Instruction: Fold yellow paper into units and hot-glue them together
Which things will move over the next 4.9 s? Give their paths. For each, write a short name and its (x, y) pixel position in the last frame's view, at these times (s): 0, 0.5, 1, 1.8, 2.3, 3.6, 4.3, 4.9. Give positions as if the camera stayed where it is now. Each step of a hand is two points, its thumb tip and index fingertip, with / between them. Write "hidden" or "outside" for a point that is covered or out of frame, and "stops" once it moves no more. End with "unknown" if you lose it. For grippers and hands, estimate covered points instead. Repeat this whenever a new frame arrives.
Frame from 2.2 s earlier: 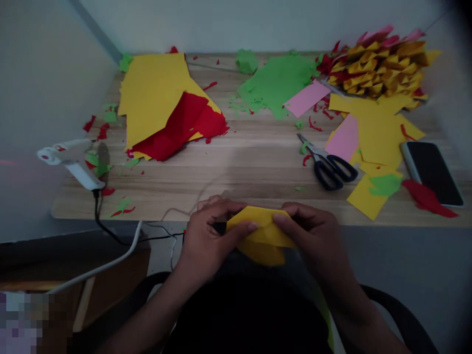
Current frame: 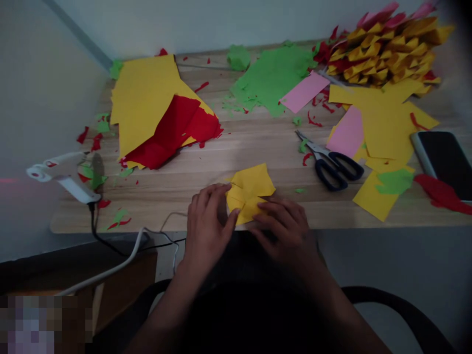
small folded yellow paper unit: (249, 194) (248, 193) (246, 200) (245, 201) (244, 205) (257, 216) stops
left hand: (237, 210)/(233, 189) (233, 221)/(235, 199) (237, 228)/(234, 209) (230, 223)/(229, 212) (229, 230)/(230, 234) (239, 197)/(254, 183) (242, 195)/(250, 184) (243, 196)/(251, 185)
right hand: (257, 225)/(255, 219) (256, 220)/(257, 203) (267, 228)/(258, 227) (263, 221)/(264, 212) (260, 230)/(258, 228) (265, 187)/(270, 185) (266, 203)/(255, 196) (265, 205)/(254, 198)

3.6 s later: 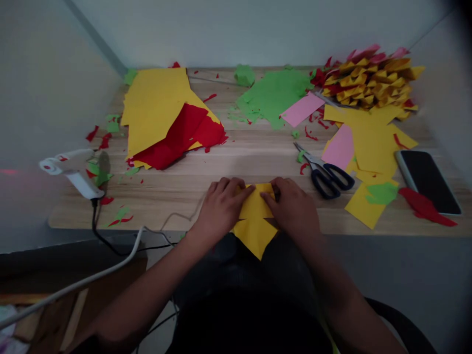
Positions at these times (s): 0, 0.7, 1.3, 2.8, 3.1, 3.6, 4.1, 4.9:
small folded yellow paper unit: (257, 219) (254, 221) (254, 220) (253, 220) (253, 220) (264, 200) stops
left hand: (240, 200)/(255, 188) (243, 198)/(251, 189) (244, 199)/(252, 189) (240, 201)/(257, 188) (239, 201)/(258, 190) (241, 218)/(244, 210) (235, 232)/(243, 224) (233, 237)/(249, 222)
right hand: (265, 192)/(269, 190) (266, 207)/(255, 200) (264, 209)/(254, 201) (263, 215)/(255, 207) (272, 221)/(266, 206) (263, 241)/(252, 226) (262, 215)/(262, 221) (263, 211)/(262, 216)

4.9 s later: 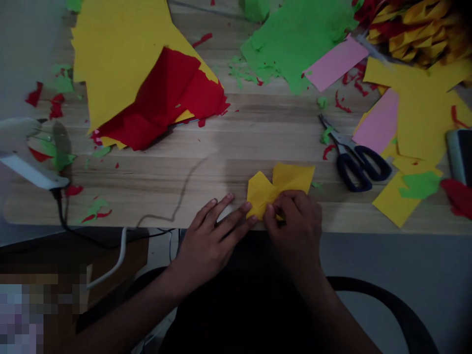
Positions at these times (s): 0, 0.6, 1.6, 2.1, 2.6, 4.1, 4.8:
small folded yellow paper unit: (277, 190) (279, 193) (279, 193) (275, 205) (294, 246) hidden hidden
left hand: (235, 233)/(256, 218) (245, 234)/(262, 216) (238, 227)/(255, 213) (245, 229)/(246, 227) (247, 259)/(252, 255) unknown
right hand: (273, 205)/(272, 212) (270, 231)/(272, 211) (292, 255)/(283, 234) unknown

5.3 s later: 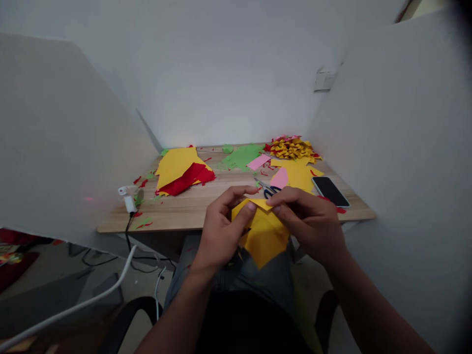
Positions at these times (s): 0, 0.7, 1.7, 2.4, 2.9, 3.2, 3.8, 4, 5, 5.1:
small folded yellow paper unit: (262, 229) (268, 211) (261, 222) (262, 242) (259, 226) (260, 220) (258, 225) (260, 216) (253, 226) (253, 226)
left hand: (257, 204)/(259, 193) (262, 213)/(265, 208) (254, 237)/(256, 237) (277, 225)/(271, 225) (263, 213)/(262, 214) (260, 211)/(252, 194) (259, 211)/(255, 197) (258, 210)/(251, 190) (253, 210)/(249, 214) (253, 209)/(245, 214)
right hand: (275, 205)/(268, 207) (280, 215)/(273, 205) (286, 231)/(276, 234) (278, 205)/(281, 222) (261, 213)/(257, 201) (265, 208)/(261, 203) (263, 207)/(262, 204) (266, 205)/(266, 192) (267, 215)/(263, 205) (264, 209)/(267, 213)

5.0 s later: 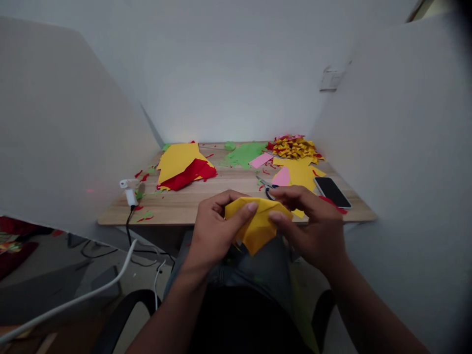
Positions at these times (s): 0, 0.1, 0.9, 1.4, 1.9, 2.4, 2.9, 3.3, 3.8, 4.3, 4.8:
small folded yellow paper unit: (258, 221) (258, 221) (245, 220) (235, 210) (230, 206) (233, 213) (235, 212) (235, 212) (237, 213) (239, 213) (238, 201)
left hand: (259, 205)/(254, 210) (258, 204)/(250, 210) (238, 204)/(235, 217) (226, 201)/(225, 205) (228, 195)/(228, 201) (226, 212)/(229, 209) (227, 214)/(229, 212) (227, 216)/(230, 211) (226, 217)/(230, 212) (224, 218)/(230, 212) (229, 220)/(230, 210)
right hand: (273, 211)/(269, 201) (270, 205)/(272, 209) (238, 200)/(242, 209) (233, 203)/(235, 205) (230, 197)/(231, 199) (232, 205)/(231, 206) (238, 211)/(229, 205) (238, 213)/(230, 207) (241, 211)/(235, 207) (247, 213)/(240, 207) (245, 191)/(245, 174)

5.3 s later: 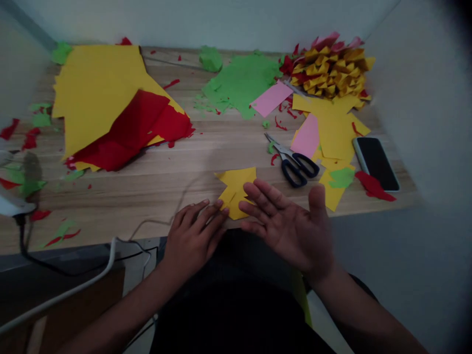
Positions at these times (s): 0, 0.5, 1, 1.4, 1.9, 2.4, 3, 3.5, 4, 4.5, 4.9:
small folded yellow paper unit: (237, 191) (243, 191) (244, 199) (244, 199) (239, 197) (239, 199) (239, 199) (246, 197) (248, 198) (246, 199) (237, 205)
left hand: (223, 227)/(230, 212) (228, 217)/(227, 206) (219, 225)/(227, 213) (225, 219)/(226, 218) (220, 227)/(225, 225) (219, 238)/(231, 227) (217, 235)/(232, 220) (220, 229)/(230, 219) (216, 232)/(231, 216) (221, 231)/(232, 216) (230, 224)/(228, 219)
right hand: (277, 203)/(256, 171) (279, 214)/(221, 249) (251, 229)/(242, 222) (243, 229)/(231, 222) (232, 214)/(239, 213) (233, 211)/(240, 210) (238, 207)/(243, 208) (237, 237)/(224, 218) (248, 235)/(240, 214) (245, 240)/(236, 228) (236, 220)/(233, 228)

